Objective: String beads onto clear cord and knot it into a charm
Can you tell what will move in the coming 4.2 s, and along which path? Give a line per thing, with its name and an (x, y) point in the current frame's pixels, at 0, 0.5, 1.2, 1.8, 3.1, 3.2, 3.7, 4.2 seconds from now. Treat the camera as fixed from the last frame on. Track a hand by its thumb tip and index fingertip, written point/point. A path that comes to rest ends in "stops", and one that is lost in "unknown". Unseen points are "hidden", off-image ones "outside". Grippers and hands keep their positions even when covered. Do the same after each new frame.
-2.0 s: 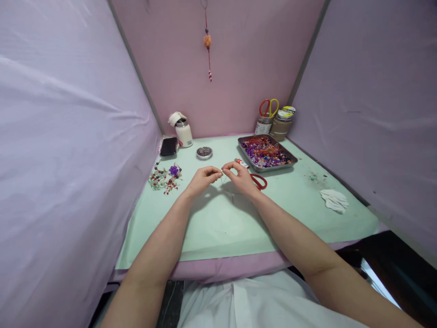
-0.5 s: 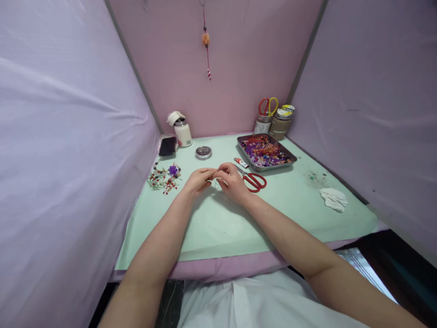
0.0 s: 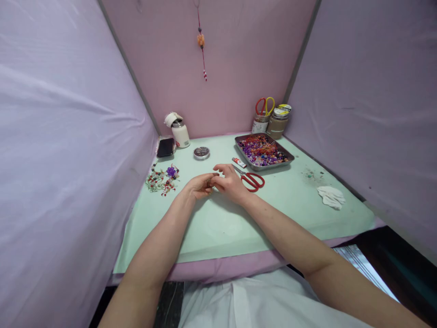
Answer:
thin green cord with beads: hidden hidden (204, 189) (211, 179) (218, 179) (219, 179) (219, 187) (219, 183)
right hand: (216, 180)/(212, 184) (205, 195)/(203, 198) (207, 192)/(208, 195) (215, 179)/(218, 182) (219, 173)/(221, 170) (221, 170)/(223, 168) (239, 154)/(243, 154) (230, 162)/(234, 163)

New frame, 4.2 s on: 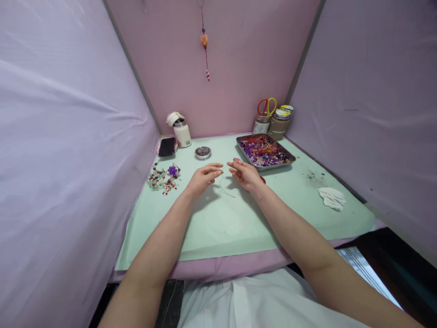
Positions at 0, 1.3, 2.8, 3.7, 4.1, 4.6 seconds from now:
thin green cord with beads: (221, 182) (220, 176) (219, 174) (218, 171) (218, 172) (213, 172)
left hand: (222, 172)/(223, 173) (220, 170)/(222, 171) (221, 173)/(219, 173) (217, 170)/(214, 170) (216, 171)/(213, 172) (205, 162)/(208, 168)
right hand: (231, 162)/(236, 162) (222, 169)/(224, 170) (221, 171)/(220, 171) (228, 168)/(230, 171) (227, 169)/(228, 171) (226, 170)/(227, 169)

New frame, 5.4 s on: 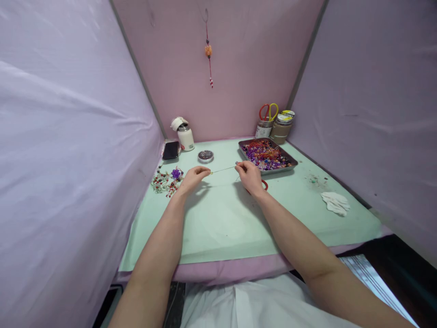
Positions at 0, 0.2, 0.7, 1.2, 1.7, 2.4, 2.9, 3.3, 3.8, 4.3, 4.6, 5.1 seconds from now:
thin green cord with beads: (217, 171) (217, 171) (218, 171) (217, 170) (214, 173) (219, 186) (215, 185) (215, 187) (215, 187) (215, 184) stops
left hand: (211, 171)/(210, 171) (212, 176)/(211, 173) (214, 176)/(213, 169) (211, 175)/(211, 170) (205, 164)/(209, 170) (214, 175)/(209, 185) (201, 165)/(203, 172) (201, 179)/(206, 179) (199, 179)/(200, 183) (195, 179)/(196, 183) (194, 184)/(195, 188) (208, 182)/(209, 182)
right hand: (238, 166)/(237, 170) (239, 165)/(238, 169) (238, 165)/(237, 169) (238, 165)/(237, 168) (256, 165)/(255, 168) (260, 186)/(257, 188) (250, 172)/(253, 178) (231, 186)/(230, 187) (232, 187)/(231, 191) (246, 184)/(244, 188) (259, 179)/(258, 185) (256, 181)/(256, 185)

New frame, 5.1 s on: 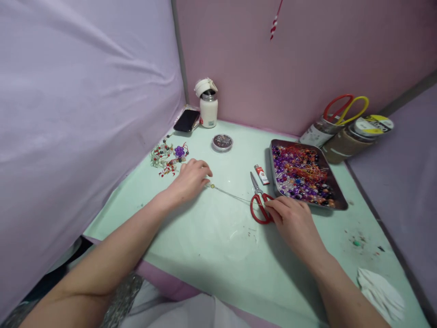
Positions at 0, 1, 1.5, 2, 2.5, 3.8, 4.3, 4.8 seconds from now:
thin green cord with beads: (217, 188) (231, 194) (222, 187) (231, 190) (231, 192) (213, 179) stops
left hand: (208, 179)/(210, 179) (224, 184)/(222, 190) (221, 183)/(222, 187) (223, 183)/(222, 189) (223, 183)/(223, 187) (196, 170)/(196, 173) (265, 193)/(268, 183) (254, 194)/(255, 197)
right hand: (268, 206)/(265, 209) (263, 207)/(263, 199) (227, 188)/(226, 190) (261, 195)/(261, 202) (287, 193)/(286, 201) (283, 193)/(280, 203) (266, 192)/(265, 201) (262, 192)/(263, 201)

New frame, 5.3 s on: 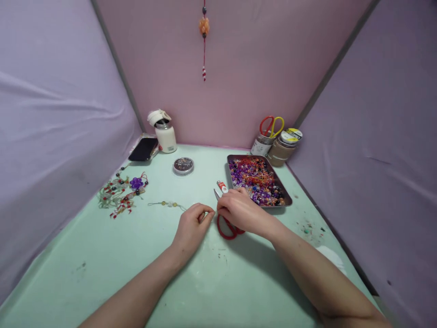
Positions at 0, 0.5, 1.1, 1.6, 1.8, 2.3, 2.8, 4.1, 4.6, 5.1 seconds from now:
right hand: (221, 207)/(223, 215) (222, 207)/(223, 214) (252, 177)/(247, 179) (242, 177)/(234, 179) (240, 177)/(233, 180) (243, 174)/(238, 176) (255, 175)/(251, 174) (257, 165)/(253, 166) (255, 173)/(250, 176) (252, 181)/(249, 184)

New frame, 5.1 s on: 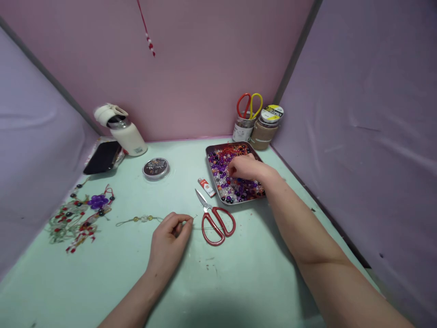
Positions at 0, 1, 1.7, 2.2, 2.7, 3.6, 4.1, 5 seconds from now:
thin green cord with beads: (150, 219) (130, 224) (130, 226) (131, 226) (134, 225) (128, 227) stops
small pale bead: hidden (190, 193) (192, 182) (195, 174) (201, 170) (186, 191) (178, 206) (177, 210)
left hand: (191, 219)/(192, 223) (174, 210)/(175, 213) (174, 212)/(176, 215) (174, 212)/(177, 215) (175, 213)/(178, 215) (171, 212)/(175, 214) (172, 215)/(175, 218) (172, 216)/(175, 217)
right hand: (236, 174)/(233, 177) (191, 193)/(191, 191) (192, 181)/(197, 181) (194, 177)/(197, 172) (203, 172)/(202, 170) (193, 191)/(188, 193) (184, 206)/(178, 209) (184, 208)/(178, 213)

